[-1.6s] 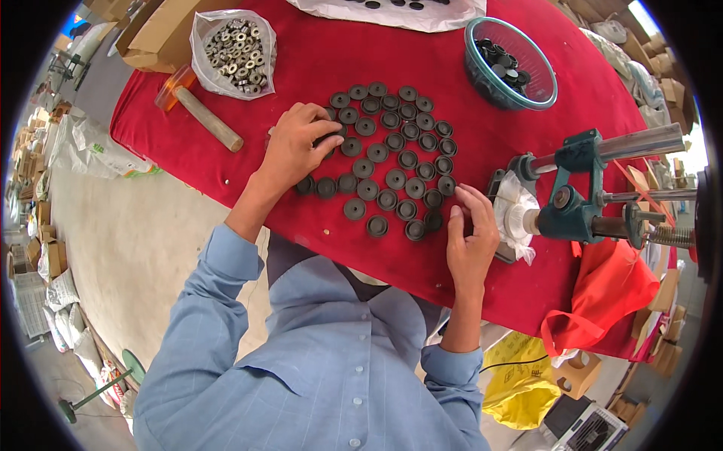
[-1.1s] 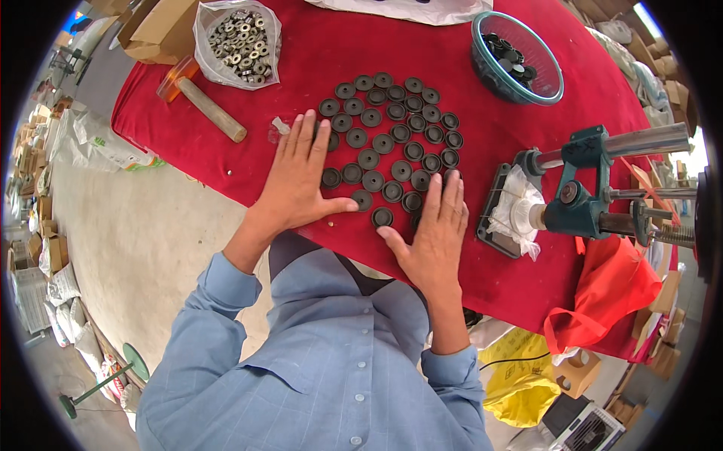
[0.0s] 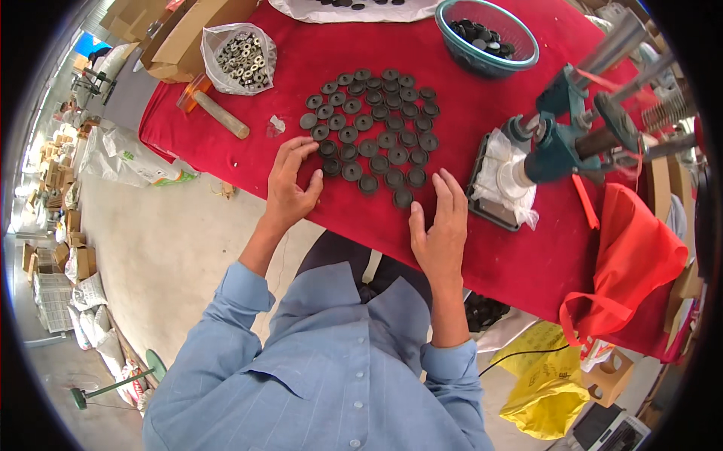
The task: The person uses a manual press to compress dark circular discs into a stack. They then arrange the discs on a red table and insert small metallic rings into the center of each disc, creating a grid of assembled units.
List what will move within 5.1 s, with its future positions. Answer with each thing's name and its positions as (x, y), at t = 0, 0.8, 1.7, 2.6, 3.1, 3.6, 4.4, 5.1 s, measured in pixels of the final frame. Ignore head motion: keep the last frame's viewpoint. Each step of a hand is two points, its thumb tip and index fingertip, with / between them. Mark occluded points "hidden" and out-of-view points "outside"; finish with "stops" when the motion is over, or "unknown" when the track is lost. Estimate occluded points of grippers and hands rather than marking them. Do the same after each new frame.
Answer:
handful of metal rings: hidden hidden hidden hidden (249, 49) (254, 50) (323, 132) (303, 190)
left hand: (318, 171)/(316, 146) (333, 173)/(323, 149) (241, 65)/(244, 63) (262, 42)/(248, 41) (262, 41)/(255, 41) (265, 42)/(258, 43) (310, 103)/(324, 104) (297, 166)/(311, 171)
right hand: (418, 206)/(437, 175) (409, 203)/(425, 179) (430, 209)/(434, 191) (432, 209)/(436, 191) (432, 209)/(433, 193) (434, 208)/(434, 192) (345, 169)/(353, 145) (368, 187)/(372, 170)

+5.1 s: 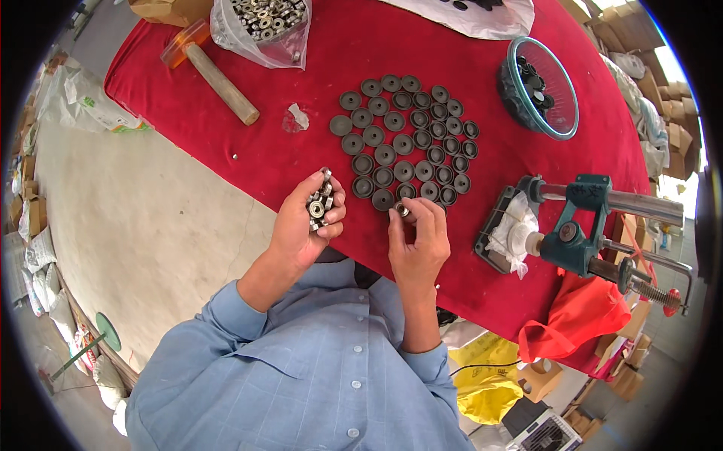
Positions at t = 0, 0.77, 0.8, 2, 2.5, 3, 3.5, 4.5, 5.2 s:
handful of metal rings: (320, 204) (333, 209) (333, 209) (347, 218) (358, 233) (357, 239) (358, 241) (348, 238) (343, 226)
small metal ring: (403, 211) (383, 201) stops
left hand: (315, 173)/(332, 183) (335, 179)/(346, 195) (335, 180)/(346, 195) (355, 198)/(357, 213) (381, 227)/(373, 244) (369, 207)/(381, 228) (371, 210)/(384, 229) (350, 205)/(373, 211) (345, 192)/(361, 208)
right hand: (391, 214)/(404, 201) (382, 209)/(385, 198) (382, 209)/(385, 198) (382, 223)/(386, 206) (382, 239)/(385, 220) (427, 199)/(435, 188) (429, 208)/(431, 191) (379, 233)/(369, 217) (463, 198)/(466, 184)

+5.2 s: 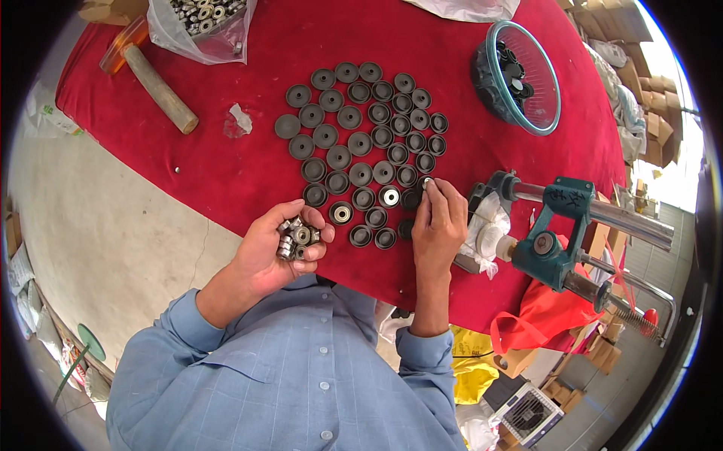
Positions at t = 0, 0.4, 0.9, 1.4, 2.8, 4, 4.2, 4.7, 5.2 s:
handful of metal rings: (296, 238) (300, 237) (306, 233) (305, 237) (308, 239) (289, 232) (289, 231) (274, 223) (278, 221)
small metal ring: hidden hidden (326, 227) (366, 202) (390, 195) stops
small metal ring: hidden hidden hidden hidden (311, 238) (339, 183) stops
small metal ring: hidden hidden hidden hidden hidden hidden (306, 238) (346, 156) (345, 158)
left hand: (296, 199)/(314, 218) (298, 199)/(320, 217) (301, 199)/(339, 202) (303, 206)/(339, 207) (302, 205)/(341, 205) (280, 200)/(324, 196) (279, 201)/(321, 194) (265, 195)/(307, 188) (269, 191)/(310, 187)
right hand: (428, 197)/(431, 181) (426, 211)/(428, 185) (383, 226)/(386, 201) (367, 212)/(375, 191) (342, 235)/(340, 215) (360, 216)/(359, 186) (312, 246)/(309, 227) (352, 165)/(351, 153) (353, 185)/(346, 165)

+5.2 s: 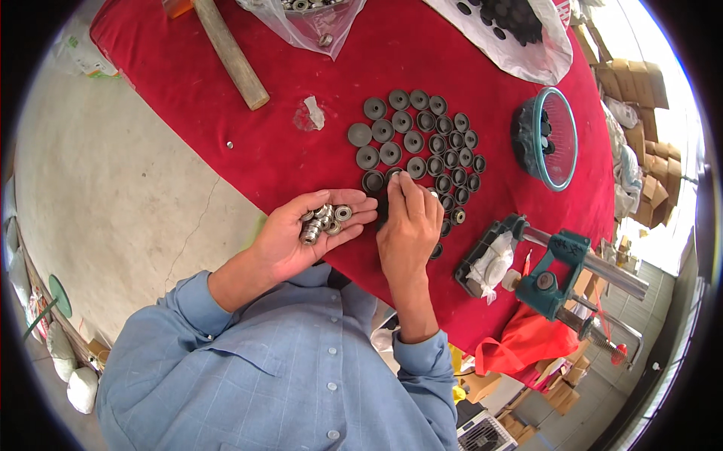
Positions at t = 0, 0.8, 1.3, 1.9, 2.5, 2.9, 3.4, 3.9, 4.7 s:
handful of metal rings: (323, 221) (318, 226) (320, 228) (321, 230) (318, 223) (314, 225) (293, 205) (298, 204) (311, 211)
small metal ring: (342, 212) (417, 178) (418, 167) stops
small metal ring: hidden hidden hidden hidden hidden (332, 225) (365, 156) stops
left hand: (322, 190)/(360, 195) (326, 193)/(365, 196) (326, 194)/(365, 200) (326, 196)/(365, 202) (317, 189)/(361, 188) (312, 189)/(355, 186) (288, 173)/(326, 173) (294, 171)/(332, 172) (311, 180)/(349, 180)
right hand: (397, 202)/(395, 182) (407, 190)/(417, 174) (413, 185)/(419, 167) (414, 197)/(417, 174) (334, 240)/(341, 214) (338, 234)/(343, 211) (368, 166)/(372, 154) (369, 190)/(371, 159) (388, 178)/(392, 169)

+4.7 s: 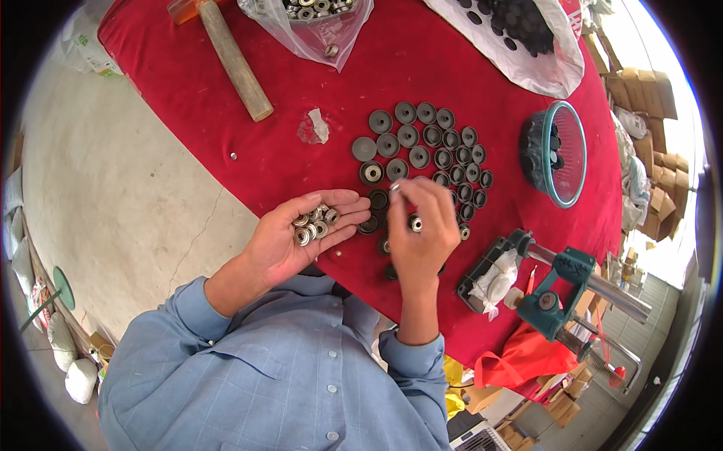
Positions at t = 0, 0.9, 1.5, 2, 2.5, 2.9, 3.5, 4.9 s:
small metal ring: (395, 187) (395, 171) stops
small metal ring: hidden hidden (331, 229) (423, 156) stops
small metal ring: hidden hidden hidden hidden hidden (326, 214) (389, 148) (384, 151)
left hand: (315, 193)/(353, 194) (320, 189)/(358, 189) (316, 194)/(354, 191) (319, 194)/(356, 196) (319, 192)/(358, 195) (313, 187)/(355, 188) (315, 188)/(358, 197) (300, 184)/(350, 196)
right hand: (393, 194)/(397, 185) (395, 198)/(396, 172) (333, 237)/(332, 223) (426, 165)/(428, 154) (422, 185)/(421, 159) (360, 219)/(357, 188) (393, 160)/(399, 147) (347, 212)/(341, 190)

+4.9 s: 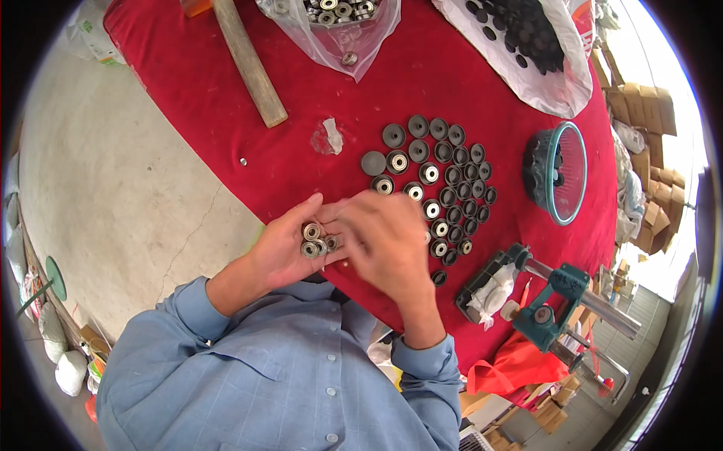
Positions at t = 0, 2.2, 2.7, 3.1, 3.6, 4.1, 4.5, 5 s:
handful of metal rings: (315, 240) (315, 242) (310, 235) (311, 237) (313, 240) (308, 230) (303, 224) (323, 221)
small metal ring: (332, 233) hidden (418, 151) stops
small metal ring: hidden (323, 244) (320, 241) (428, 137) (417, 126) stops
small metal ring: hidden hidden hidden (313, 245) (315, 247) (311, 240) (334, 233) (473, 188)
left hand: (308, 192)/(359, 207) (316, 190)/(368, 212) (306, 182)/(367, 195) (309, 184)/(365, 202) (310, 187)/(366, 206) (303, 180)/(358, 195) (308, 192)/(351, 198) (316, 224)/(334, 202)
right hand: (356, 224)/(353, 203) (395, 164)/(395, 138) (321, 255)/(317, 231) (429, 144)/(436, 135) (415, 158)/(417, 131) (348, 215)/(350, 193) (328, 242)/(337, 223) (474, 191)/(480, 184)

